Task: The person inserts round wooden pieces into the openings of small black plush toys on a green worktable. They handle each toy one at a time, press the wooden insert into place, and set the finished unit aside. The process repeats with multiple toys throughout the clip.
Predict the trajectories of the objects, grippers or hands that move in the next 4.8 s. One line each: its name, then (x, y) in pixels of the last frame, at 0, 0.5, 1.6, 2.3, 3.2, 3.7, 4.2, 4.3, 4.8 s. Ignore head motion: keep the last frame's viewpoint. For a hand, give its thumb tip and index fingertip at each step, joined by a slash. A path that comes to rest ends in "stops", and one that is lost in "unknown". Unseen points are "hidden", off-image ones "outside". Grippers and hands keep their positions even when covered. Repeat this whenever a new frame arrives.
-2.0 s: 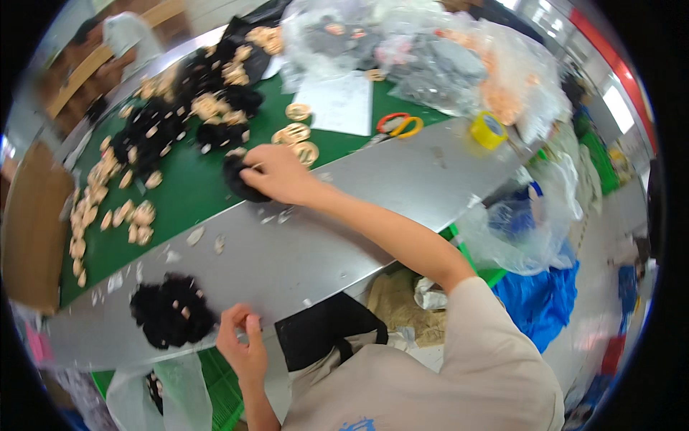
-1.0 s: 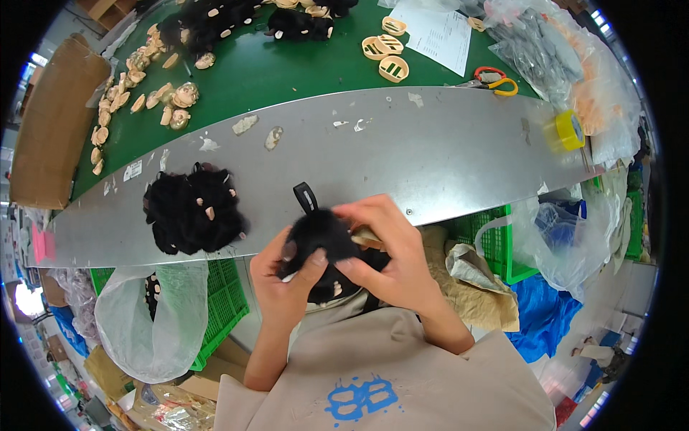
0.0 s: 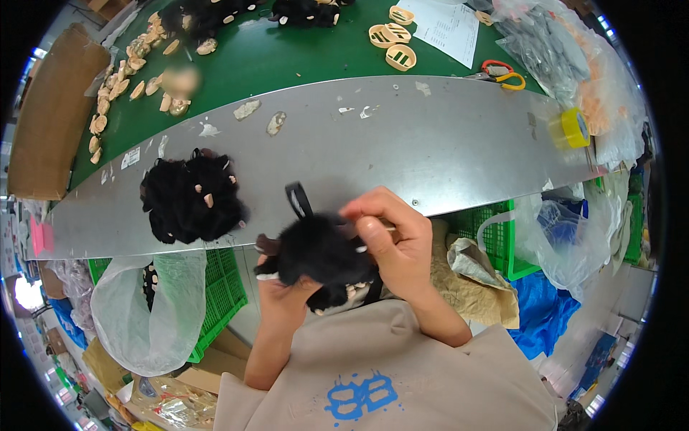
black plush toy: (321, 259) (312, 257) (303, 268) (281, 251) (295, 251) (297, 252) (303, 260) (298, 261) (307, 262)
gold domed doll face piece: (385, 228) (369, 235) (363, 242) (359, 245) (342, 239) (331, 262) (342, 239) (336, 239) (329, 222)
left hand: (321, 272)/(310, 231) (297, 267)/(311, 218) (314, 279)/(299, 231) (303, 247)/(281, 220) (319, 251)/(301, 226) (285, 253)/(284, 224) (283, 252)/(292, 230) (277, 256)/(294, 226) (298, 279)/(316, 243)
right hand: (352, 227)/(347, 219) (333, 242)/(347, 242) (328, 247)/(345, 240) (343, 249)/(337, 214) (320, 236)/(330, 212) (306, 281)/(309, 231) (308, 262)/(322, 226) (308, 259)/(318, 224) (312, 234)/(312, 212)

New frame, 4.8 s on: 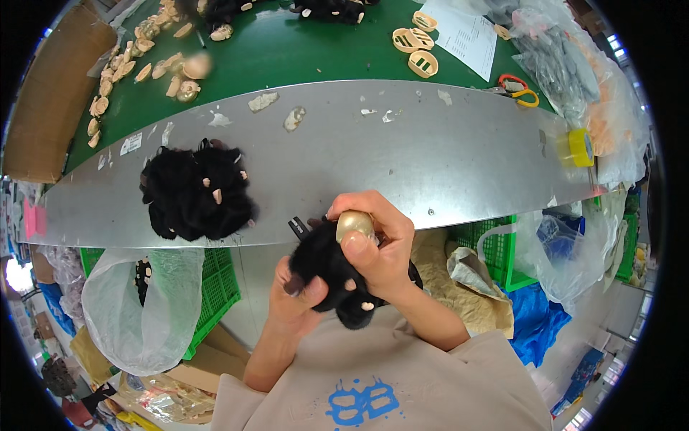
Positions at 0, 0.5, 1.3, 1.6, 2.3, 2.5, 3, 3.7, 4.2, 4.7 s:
black plush toy: (328, 269) (307, 258) (288, 250) (296, 243) (324, 244) (320, 254) (315, 267) (333, 294) (331, 308) (329, 307)
gold domed doll face piece: (355, 228) (343, 249) (319, 229) (329, 220) (358, 252) (350, 254) (335, 279) hidden hidden hidden
left hand: (319, 287)/(337, 249) (316, 265)/(301, 239) (285, 256)/(284, 231) (302, 251)/(292, 239) (334, 269)/(325, 235) (336, 269)/(320, 238) (316, 276)/(306, 251) (313, 288)/(314, 279) (326, 315)/(310, 307) (332, 329)/(304, 307)
right hand: (337, 241)/(336, 217) (336, 244)/(332, 217) (308, 226)/(314, 193) (311, 215)/(317, 183) (375, 244)/(369, 205) (351, 257)/(355, 220) (351, 292)/(325, 250) (345, 315)/(343, 281) (350, 319)/(350, 307) (356, 317)/(339, 304)

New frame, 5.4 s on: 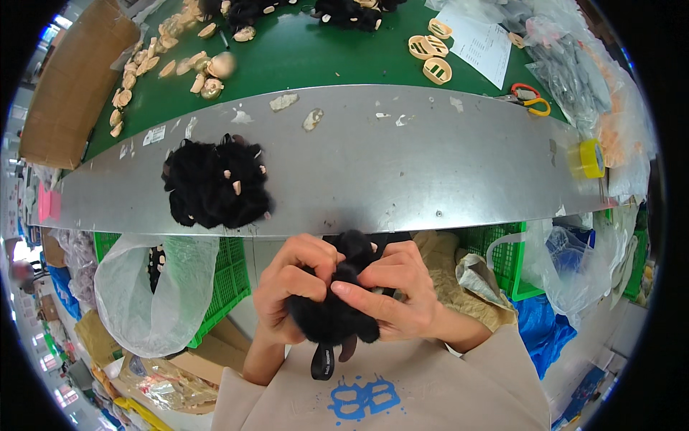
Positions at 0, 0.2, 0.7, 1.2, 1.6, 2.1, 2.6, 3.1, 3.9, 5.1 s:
black plush toy: (336, 304) (336, 309) (346, 314) (344, 316) (337, 314) (288, 293) (298, 303) (299, 293) (364, 276) (399, 201)
left hand: (339, 304)/(323, 297) (340, 305)/(330, 299) (364, 311)/(350, 303) (362, 307)/(349, 302) (344, 303)/(337, 294) (238, 293)/(292, 278) (256, 298)/(302, 289) (257, 294)/(297, 274) (373, 299)/(367, 255) (395, 238)/(379, 200)
right hand: (356, 301)/(341, 286) (352, 307)/(349, 282) (350, 299)/(369, 293) (351, 312)/(365, 304) (345, 319)/(355, 305) (328, 319)/(316, 305) (327, 306)/(332, 296) (328, 323)/(324, 274) (402, 280)/(384, 259) (465, 167)/(430, 194)

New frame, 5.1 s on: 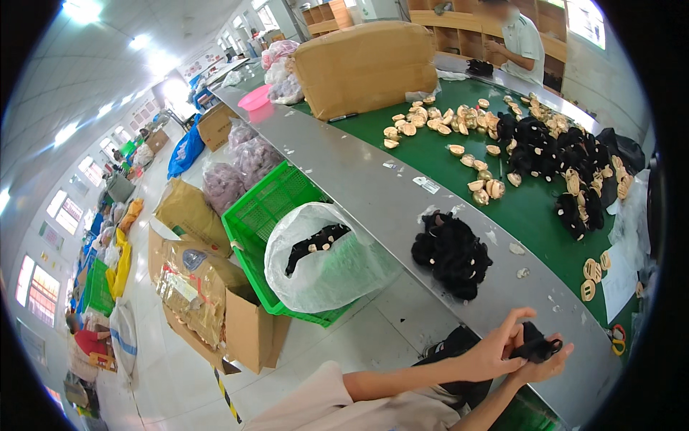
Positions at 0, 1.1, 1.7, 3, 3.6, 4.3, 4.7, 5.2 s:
black plush toy: (534, 345) (520, 342) (501, 355) (502, 357) (497, 361) (496, 365) (492, 375) (497, 340)
left hand: (522, 360)/(530, 336) (507, 348)/(520, 327) (497, 368)/(500, 334) (499, 350)/(491, 349) (497, 351)/(490, 350) (490, 347)/(502, 327) (480, 373)/(506, 339) (482, 346)/(487, 327)
right hand: (570, 346)/(544, 353) (554, 344)/(529, 344) (492, 378)/(519, 358) (486, 365)/(512, 326) (488, 365)/(496, 336) (501, 363)/(491, 353) (504, 358)/(481, 362) (550, 317)/(549, 318)

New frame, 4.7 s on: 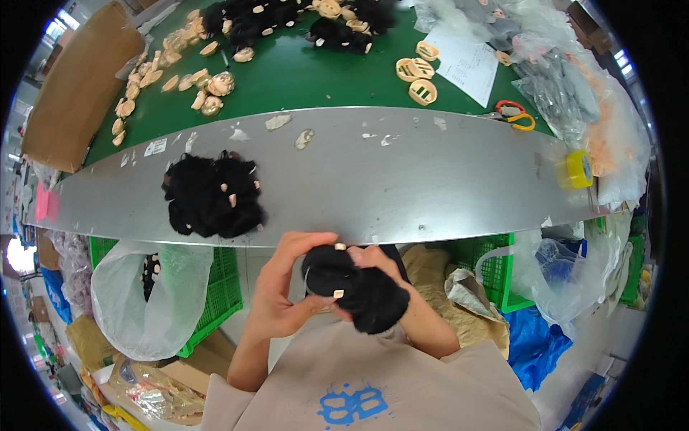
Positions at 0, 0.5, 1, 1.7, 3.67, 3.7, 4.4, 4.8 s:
black plush toy: (353, 287) (324, 243) (280, 262) (323, 298) (308, 247) (308, 247) (302, 240) (314, 236)
round beige slotted insert: (423, 92) (423, 92) (416, 86) (293, 269) (304, 249) (305, 247) (310, 243) (311, 245)
left hand: (334, 298)/(328, 243) (311, 265)/(299, 240) (270, 279)/(260, 246) (304, 283)/(316, 253) (295, 251)/(289, 240) (294, 251)/(293, 243) (293, 246)/(287, 257) (316, 240)/(311, 248)
right hand: (354, 255)/(330, 278) (386, 157)/(388, 158) (411, 99)/(424, 72) (333, 283)/(297, 254) (309, 231)/(330, 236) (304, 242)/(329, 239) (298, 237)/(329, 245) (332, 225)/(323, 215)

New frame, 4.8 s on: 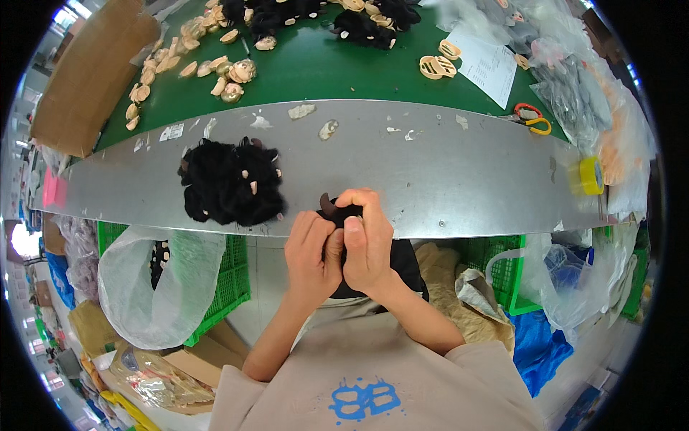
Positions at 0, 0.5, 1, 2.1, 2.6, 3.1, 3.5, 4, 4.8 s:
black plush toy: (339, 226) (337, 234) (338, 243) (198, 185) (183, 180) (176, 182) stops
gold domed doll face piece: (242, 71) (242, 71) (242, 71) (242, 71) (242, 71) (242, 71) (246, 73) (292, 21) hidden
bunch of black plush toys: (363, 30) (363, 30) (363, 30) (363, 30) (363, 30) (363, 30) (363, 30) (363, 30) (330, 35)
left hand: (339, 231)/(334, 239) (332, 236)/(325, 247) (311, 231)/(310, 243) (175, 180)/(160, 165) (199, 186)/(178, 171) (232, 186)/(196, 166) (285, 213)/(249, 185) (302, 208)/(288, 190) (297, 205)/(285, 186)
right hand: (358, 216)/(348, 206) (345, 206)/(347, 199) (339, 246)/(354, 197) (391, 213)/(392, 186) (413, 198)/(403, 196) (357, 156)/(358, 146) (249, 77)/(257, 60) (289, 18)/(281, 21) (327, 40)/(329, 29)

